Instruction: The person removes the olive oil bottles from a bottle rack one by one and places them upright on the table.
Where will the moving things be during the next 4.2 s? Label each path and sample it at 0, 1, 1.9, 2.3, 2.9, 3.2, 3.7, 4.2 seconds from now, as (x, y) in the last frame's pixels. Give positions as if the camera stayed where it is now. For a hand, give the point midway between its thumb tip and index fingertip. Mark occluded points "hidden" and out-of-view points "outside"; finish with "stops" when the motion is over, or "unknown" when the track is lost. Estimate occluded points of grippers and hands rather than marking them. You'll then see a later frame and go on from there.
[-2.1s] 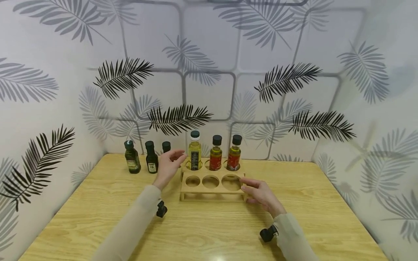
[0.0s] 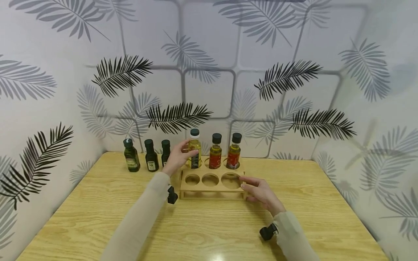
yellow oil bottle with black label: (195, 150) (189, 144) (177, 146) (170, 151) (166, 158) (162, 161) (163, 162) hidden
left hand: (196, 144) (192, 135) (179, 136) (172, 142) (167, 148) (165, 150) (165, 152) unknown

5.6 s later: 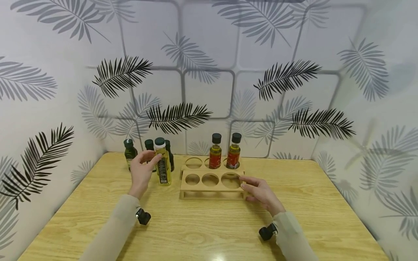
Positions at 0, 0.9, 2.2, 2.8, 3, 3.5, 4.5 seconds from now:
left hand: (163, 151) (178, 155) (203, 152) (212, 150) (213, 149) (217, 147) (219, 146)

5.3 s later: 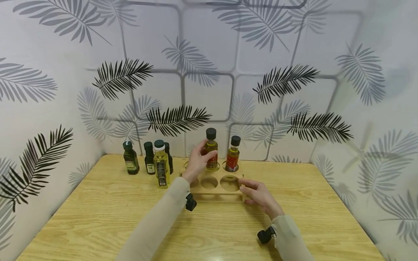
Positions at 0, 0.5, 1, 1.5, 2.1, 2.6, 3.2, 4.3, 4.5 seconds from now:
oil bottle with red label: (212, 150) (207, 153) (197, 157) (188, 163) (175, 167) (163, 168) (150, 169) (144, 169) (144, 168)
left hand: (215, 142) (211, 144) (203, 149) (194, 154) (181, 157) (170, 159) (157, 159) (149, 159) (150, 158)

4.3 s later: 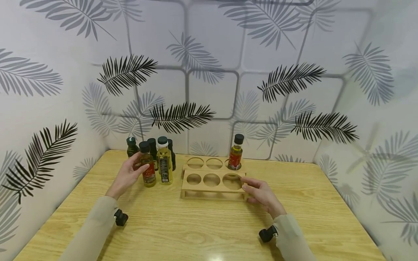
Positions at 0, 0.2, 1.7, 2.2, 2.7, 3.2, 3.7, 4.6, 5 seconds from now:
left hand: (152, 155) (153, 154) (150, 153) (147, 150) (155, 153) (175, 154) (202, 155) (224, 149) (230, 148)

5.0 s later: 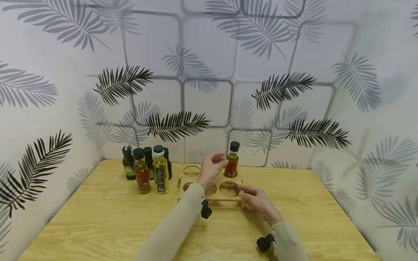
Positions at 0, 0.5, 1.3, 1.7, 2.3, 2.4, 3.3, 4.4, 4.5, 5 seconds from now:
oil bottle with red label: (232, 160) (232, 160) (233, 161) (230, 158) (225, 154) (224, 155) (202, 161) (177, 170) (174, 171) (162, 174)
left hand: (226, 155) (231, 155) (235, 156) (234, 152) (230, 147) (228, 147) (206, 150) (182, 159) (180, 161) (169, 168)

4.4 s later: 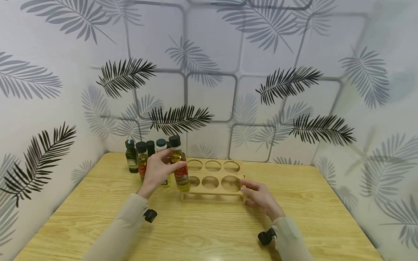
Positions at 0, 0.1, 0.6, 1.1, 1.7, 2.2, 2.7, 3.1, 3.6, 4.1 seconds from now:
oil bottle with red label: (180, 164) (176, 165) (164, 168) (149, 170) (137, 175) (128, 170) (123, 166) stops
left hand: (184, 153) (182, 155) (172, 162) (156, 162) (145, 164) (138, 160) (134, 156) (132, 156) (131, 155) (129, 154)

